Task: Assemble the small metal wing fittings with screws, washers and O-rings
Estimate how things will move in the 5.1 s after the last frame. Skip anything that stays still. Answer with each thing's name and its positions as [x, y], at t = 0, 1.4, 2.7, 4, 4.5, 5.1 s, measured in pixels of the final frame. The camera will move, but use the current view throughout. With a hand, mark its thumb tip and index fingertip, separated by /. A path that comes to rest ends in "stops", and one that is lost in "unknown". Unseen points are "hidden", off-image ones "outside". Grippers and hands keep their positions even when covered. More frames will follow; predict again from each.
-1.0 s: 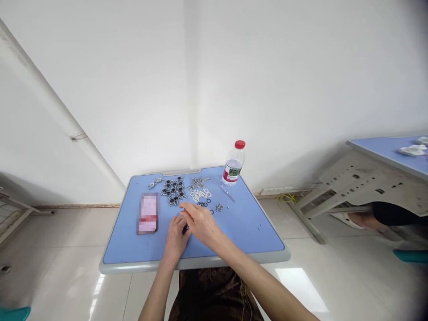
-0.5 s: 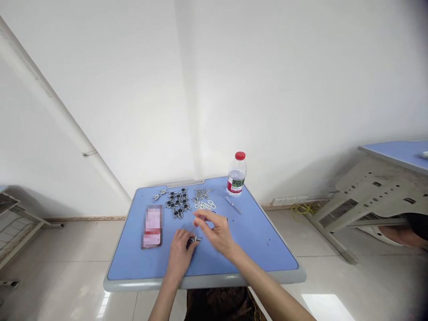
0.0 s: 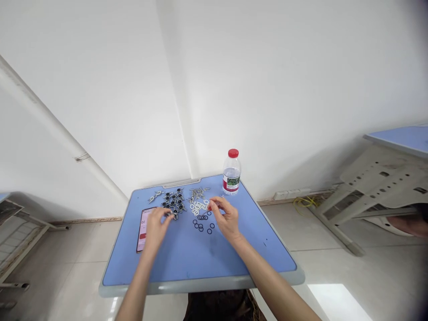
metal wing fitting with black hub: hidden [172, 219] [186, 244] stops
small red-handled screwdriver: [210, 209] [214, 207] [223, 211] hidden hidden [234, 228]
small silver metal wing piece: hidden hidden hidden hidden [195, 196] [196, 220]
left hand: [173, 215]/[172, 213] [174, 220]/[173, 210] [193, 247]/[187, 239] [178, 238]/[178, 241] [178, 237]/[179, 241] [187, 249]/[191, 236]
right hand: [212, 203]/[210, 202] [215, 201]/[213, 201] [226, 195]/[222, 193] [216, 203]/[213, 203] [196, 197]/[201, 197] [201, 220]/[202, 223]

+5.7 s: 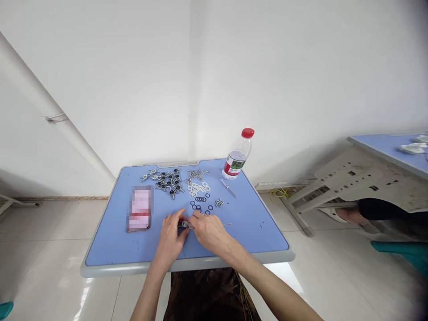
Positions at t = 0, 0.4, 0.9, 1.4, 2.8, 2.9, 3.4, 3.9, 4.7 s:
small red-handled screwdriver: [226, 224] [226, 224] [212, 189] [216, 187] [213, 185] [211, 183] [235, 192] [236, 193] hidden
left hand: [185, 228]/[186, 210] [184, 228]/[187, 213] [184, 226]/[187, 224] [185, 228]/[188, 223] [181, 229]/[186, 217] stops
right hand: [196, 224]/[191, 224] [190, 222]/[193, 225] [206, 184]/[203, 189] [211, 184]/[206, 187] [209, 183]/[206, 183] [206, 180]/[202, 180] [208, 185]/[202, 186] [207, 189]/[205, 191] [210, 210]/[207, 210]

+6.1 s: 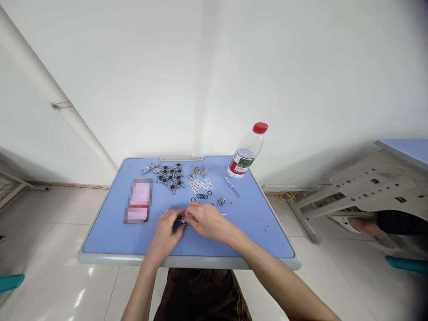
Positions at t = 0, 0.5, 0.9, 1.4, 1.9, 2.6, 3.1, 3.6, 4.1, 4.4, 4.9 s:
small red-handled screwdriver: [223, 215] [196, 205] [213, 190] [213, 190] [221, 182] hidden hidden hidden hidden hidden [196, 214]
left hand: [180, 225]/[188, 215] [180, 225]/[187, 213] [183, 222]/[187, 219] [184, 221]/[187, 218] [183, 223]/[186, 218] [175, 224]/[182, 211] [174, 217]/[177, 212] [179, 218]/[179, 219] [175, 214]/[179, 218] [172, 212]/[175, 210] [179, 219]/[186, 215]
right hand: [189, 217]/[190, 220] [195, 204]/[190, 206] [207, 188]/[203, 190] [208, 188]/[204, 191] [215, 181]/[211, 183] [197, 191]/[195, 188] [199, 195]/[193, 195] [192, 215]/[181, 216] [187, 212]/[184, 215] [194, 216]/[193, 221] [194, 216]/[193, 221]

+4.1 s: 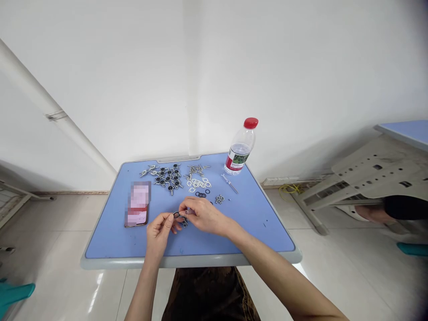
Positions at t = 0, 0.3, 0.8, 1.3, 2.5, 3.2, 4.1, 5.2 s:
small red-handled screwdriver: hidden hidden [195, 213] [194, 203] [231, 209] [228, 212] [229, 213] [234, 186]
left hand: [173, 215]/[178, 219] [170, 213]/[173, 211] [178, 219]/[184, 215] [182, 225]/[186, 213] [186, 228]/[190, 224] stops
right hand: [185, 212]/[182, 215] [192, 216]/[192, 221] [192, 216]/[191, 221] [192, 205]/[188, 207] [200, 218]/[202, 225] [199, 223]/[201, 229] [196, 229]/[200, 228] [236, 166]/[232, 183]

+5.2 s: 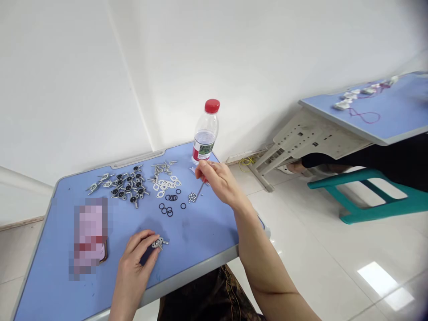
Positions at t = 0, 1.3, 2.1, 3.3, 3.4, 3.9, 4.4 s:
small red-handled screwdriver: [202, 185] [205, 178] [173, 203] [177, 195] [178, 195] [168, 214] [166, 219]
right hand: [200, 161]/[200, 180] [204, 159]/[208, 174] [170, 182]/[178, 200] [177, 171]/[180, 190] [177, 171]/[180, 190] [162, 189]/[170, 207] [156, 196]/[165, 213]

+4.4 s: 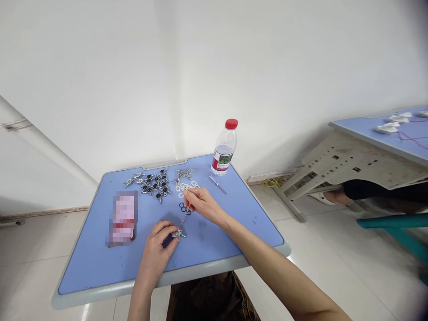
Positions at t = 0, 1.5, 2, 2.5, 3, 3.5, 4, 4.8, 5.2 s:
small red-handled screwdriver: [187, 212] [183, 219] [185, 216] [179, 226] [177, 220] stops
right hand: [181, 191]/[187, 208] [180, 206]/[185, 216] [173, 221]/[186, 226] [174, 219]/[162, 200] [179, 216]/[166, 210] [180, 210]/[173, 208] [176, 216]/[172, 213] stops

